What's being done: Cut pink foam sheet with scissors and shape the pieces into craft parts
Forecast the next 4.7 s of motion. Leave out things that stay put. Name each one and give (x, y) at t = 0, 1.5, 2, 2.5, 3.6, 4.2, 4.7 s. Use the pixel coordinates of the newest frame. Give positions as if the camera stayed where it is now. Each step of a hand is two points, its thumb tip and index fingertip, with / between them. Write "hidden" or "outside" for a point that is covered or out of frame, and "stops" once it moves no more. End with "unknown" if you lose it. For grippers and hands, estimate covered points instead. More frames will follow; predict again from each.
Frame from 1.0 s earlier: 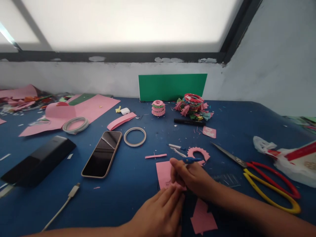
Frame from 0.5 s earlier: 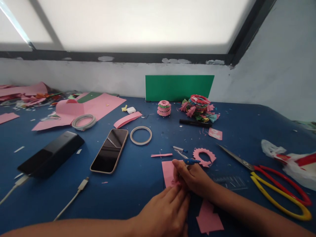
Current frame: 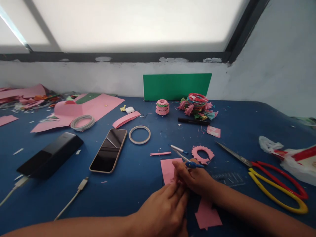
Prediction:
pink foam sheet: (169, 170) (169, 170) (169, 170) (169, 170) (181, 127) (173, 130) (182, 139)
red and yellow handled scissors: (260, 173) (260, 173) (260, 173) (254, 167) (260, 172) (222, 194) (229, 206)
blue and silver drawing compass: (189, 163) hidden hidden (100, 126) stops
left hand: (189, 220)/(191, 192) (87, 124)/(93, 124) (109, 114)/(106, 110) (163, 151)/(157, 148) (194, 135)/(188, 135) (199, 145)/(195, 166) (214, 165)/(209, 171)

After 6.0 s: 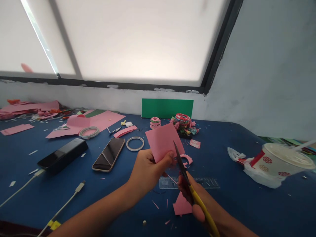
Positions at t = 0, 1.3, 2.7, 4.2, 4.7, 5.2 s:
pink foam sheet: (164, 142) (166, 144) (170, 153) (172, 149) (167, 142) (170, 147)
left hand: (173, 153)/(175, 161) (174, 155)/(177, 164) (172, 155)/(164, 170) (173, 152)/(175, 157) (167, 144)/(168, 148) (171, 151)/(165, 165)
right hand: (183, 193)/(175, 184) (179, 172)/(177, 193) (178, 176)/(174, 191) (179, 175)/(177, 195) (179, 175)/(175, 193) (182, 174)/(174, 189)

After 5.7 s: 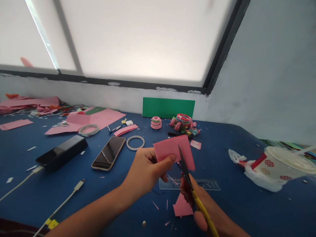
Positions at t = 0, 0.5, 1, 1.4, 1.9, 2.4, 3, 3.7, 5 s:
left hand: (175, 157)/(169, 171) (176, 156)/(170, 171) (176, 157)/(170, 172) (177, 157)/(170, 172) (176, 158)/(171, 171) (176, 156)/(170, 171) (176, 157)/(171, 172) (175, 157)/(170, 170) (179, 163)/(174, 175)
right hand: (183, 183)/(178, 184) (185, 180)/(178, 185) (184, 174)/(178, 187) (184, 179)/(178, 187) (183, 174)/(177, 186) (185, 176)/(178, 187) (181, 174)/(180, 189) (181, 174)/(181, 193) (186, 174)/(185, 193)

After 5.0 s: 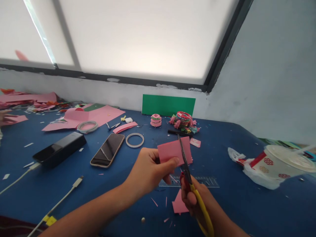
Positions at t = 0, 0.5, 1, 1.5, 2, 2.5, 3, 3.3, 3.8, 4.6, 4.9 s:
pink foam sheet: (173, 152) (169, 151) (168, 150) (168, 150) (170, 152) (184, 186) (184, 170) (185, 167) (173, 155) (166, 148) (165, 148)
red and yellow handled scissors: (191, 183) (191, 185) (191, 186) (191, 187) (196, 182) (223, 172) (226, 173) (231, 173) (200, 179) (192, 187) (192, 188)
left hand: (180, 161)/(174, 173) (179, 158)/(174, 171) (177, 157)/(173, 172) (178, 157)/(172, 172) (180, 159)/(175, 171) (192, 196)/(186, 206) (187, 168)/(186, 171) (188, 172)/(187, 170) (184, 163)/(180, 159) (176, 154)/(172, 150) (177, 153)/(173, 149)
right hand: (185, 172)/(184, 191) (183, 175)/(178, 184) (183, 190)/(178, 186) (184, 172)/(178, 193) (194, 185)/(185, 192) (194, 176)/(202, 178) (195, 174)/(204, 177) (197, 175)/(206, 178) (203, 204)/(191, 190) (184, 205)/(184, 194) (183, 205)/(184, 194)

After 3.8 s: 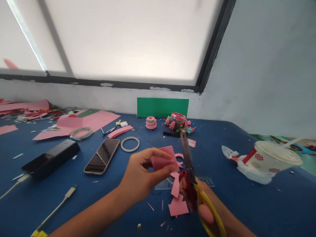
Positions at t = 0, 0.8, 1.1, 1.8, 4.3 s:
pink foam sheet: (165, 159) (157, 152) (157, 152) (155, 150) (169, 154)
red and yellow handled scissors: (193, 181) (185, 190) (186, 190) (185, 191) (187, 185)
left hand: (175, 166)/(172, 162) (168, 158)/(164, 153) (168, 157)/(164, 152) (166, 156)/(162, 152) (165, 159)/(170, 150)
right hand: (195, 206)/(186, 193) (177, 209)/(179, 197) (176, 208)/(179, 197) (178, 223)/(176, 194) (183, 179)/(169, 188)

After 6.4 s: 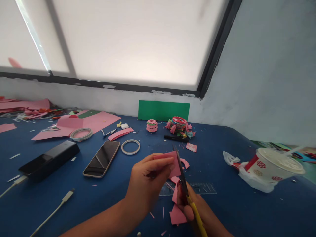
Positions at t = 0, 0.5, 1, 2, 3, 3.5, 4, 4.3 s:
pink foam sheet: (169, 165) (168, 161) (166, 157) (155, 151) (159, 151) (158, 152) (167, 164) (168, 167)
red and yellow handled scissors: (187, 194) (191, 184) (202, 180) (221, 172) (221, 172) (221, 172) (221, 172) (214, 167)
clear plastic stencil ruler: (187, 189) (187, 189) (187, 189) (192, 202) (200, 211) stops
pink foam offcut strip: (174, 180) (174, 180) (174, 180) (184, 199) hidden hidden hidden hidden
notched pink foam scrap: (177, 217) (177, 217) (177, 217) (184, 232) hidden hidden hidden hidden
small rectangular pink foam scrap: (175, 194) (175, 194) (175, 194) (175, 194) (175, 194) outside outside hidden
left hand: (172, 165)/(178, 161) (169, 163)/(175, 157) (166, 160)/(167, 153) (163, 148)/(160, 151) (168, 152)/(163, 156) (166, 152)/(162, 155) (175, 164)/(171, 172) (178, 168)/(174, 174)
right hand: (182, 178)/(173, 203) (191, 196)/(178, 192) unknown

